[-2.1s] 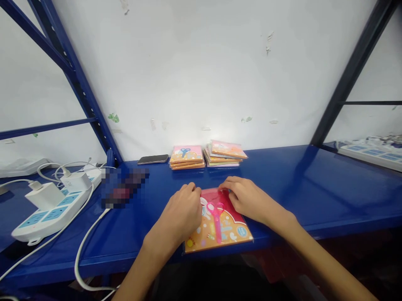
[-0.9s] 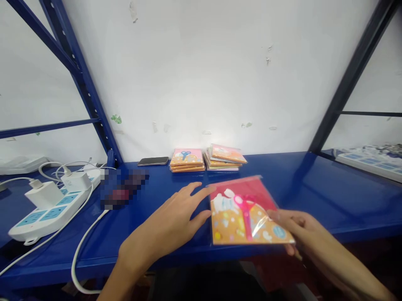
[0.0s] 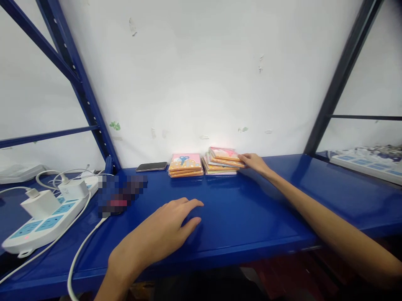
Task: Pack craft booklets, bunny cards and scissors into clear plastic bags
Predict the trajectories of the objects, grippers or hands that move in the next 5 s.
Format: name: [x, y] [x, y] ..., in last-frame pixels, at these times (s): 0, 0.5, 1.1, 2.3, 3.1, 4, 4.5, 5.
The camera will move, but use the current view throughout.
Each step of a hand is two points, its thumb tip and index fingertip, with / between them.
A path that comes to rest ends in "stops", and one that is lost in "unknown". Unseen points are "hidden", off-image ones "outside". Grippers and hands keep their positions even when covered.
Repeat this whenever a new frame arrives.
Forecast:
light pink craft booklet: [186, 161] [186, 161] [186, 161] [201, 192] [206, 191] [231, 161] [232, 169] [222, 174]
orange and white bunny card: [183, 165] [183, 165] [177, 165] [189, 190] [194, 189] [216, 163] [216, 170] [208, 173]
blue scissors: [183, 160] [183, 160] [183, 159] [197, 179] [209, 176] [242, 150] [227, 184] [227, 184]
clear plastic bag: [186, 161] [186, 161] [186, 161] [198, 193] [200, 192] [178, 184] [180, 189] [179, 196]
left hand: [198, 219]/[204, 205] [198, 219]/[204, 207] [197, 175]/[197, 166] [182, 202]/[188, 206] [188, 204]/[195, 202] [160, 190]/[169, 183] [155, 204]/[172, 190] [176, 193]/[182, 194]

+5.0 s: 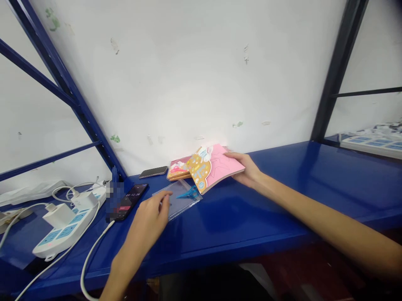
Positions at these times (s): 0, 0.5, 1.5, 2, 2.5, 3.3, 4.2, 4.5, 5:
light pink craft booklet: [210, 176] [198, 182] [231, 167] [266, 174] [263, 177] stops
orange and white bunny card: [199, 175] [186, 181] [203, 187] [226, 198] [215, 209] stops
magenta craft booklet: [180, 166] [180, 166] [180, 166] [180, 166] [180, 166] [180, 166] [174, 166] [157, 179] [124, 181]
orange and white bunny card: [177, 170] [177, 170] [177, 170] [177, 170] [177, 170] [177, 170] [169, 169] [147, 187] [114, 190]
pink scissors: [176, 171] [176, 171] [176, 171] [176, 171] [176, 171] [176, 171] [168, 168] [142, 187] [101, 188]
clear plastic bag: [180, 166] [180, 166] [180, 166] [180, 166] [180, 166] [180, 166] [173, 166] [153, 180] [121, 182]
left hand: [168, 198]/[175, 198] [183, 194]/[181, 205] [191, 200]/[186, 213] [206, 208]/[206, 221] [172, 210]/[167, 200] [166, 211]/[167, 206] [171, 187]/[171, 184] [148, 182]/[147, 175] [108, 187]/[108, 174]

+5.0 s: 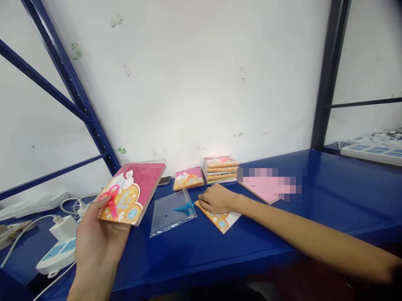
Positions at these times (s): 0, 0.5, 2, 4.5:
magenta craft booklet: [135, 191] hidden [184, 205] [196, 189]
orange and white bunny card: [124, 201] hidden [171, 207] [180, 192]
pink scissors: [111, 199] hidden [164, 197] hidden
clear plastic bag: [133, 192] hidden [181, 207] [167, 250]
right hand: [200, 201]/[208, 205] [195, 186]/[204, 192] [191, 180]/[193, 190] [202, 179]/[201, 181]

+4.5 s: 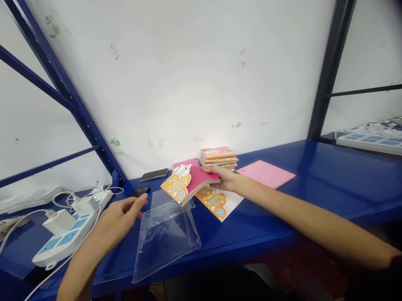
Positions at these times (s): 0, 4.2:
magenta craft booklet: [193, 180] [313, 201]
orange and white bunny card: [178, 184] [267, 224]
right hand: [200, 170]/[199, 172] [287, 159]/[289, 158]

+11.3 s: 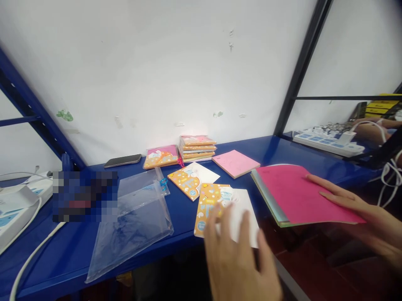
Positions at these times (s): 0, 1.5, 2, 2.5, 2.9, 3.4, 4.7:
magenta craft booklet: [301, 196] [231, 234] [257, 267] [236, 247] [238, 185] [225, 180] [225, 180]
orange and white bunny card: [225, 211] [215, 213] [261, 245] [260, 240] [244, 189] [239, 184] [239, 182]
right hand: [322, 193]/[302, 174] [261, 244]/[250, 214] [275, 202]/[247, 218] [264, 228]/[235, 212] [243, 192]/[238, 185] [235, 182]/[233, 173] [236, 183]/[234, 175]

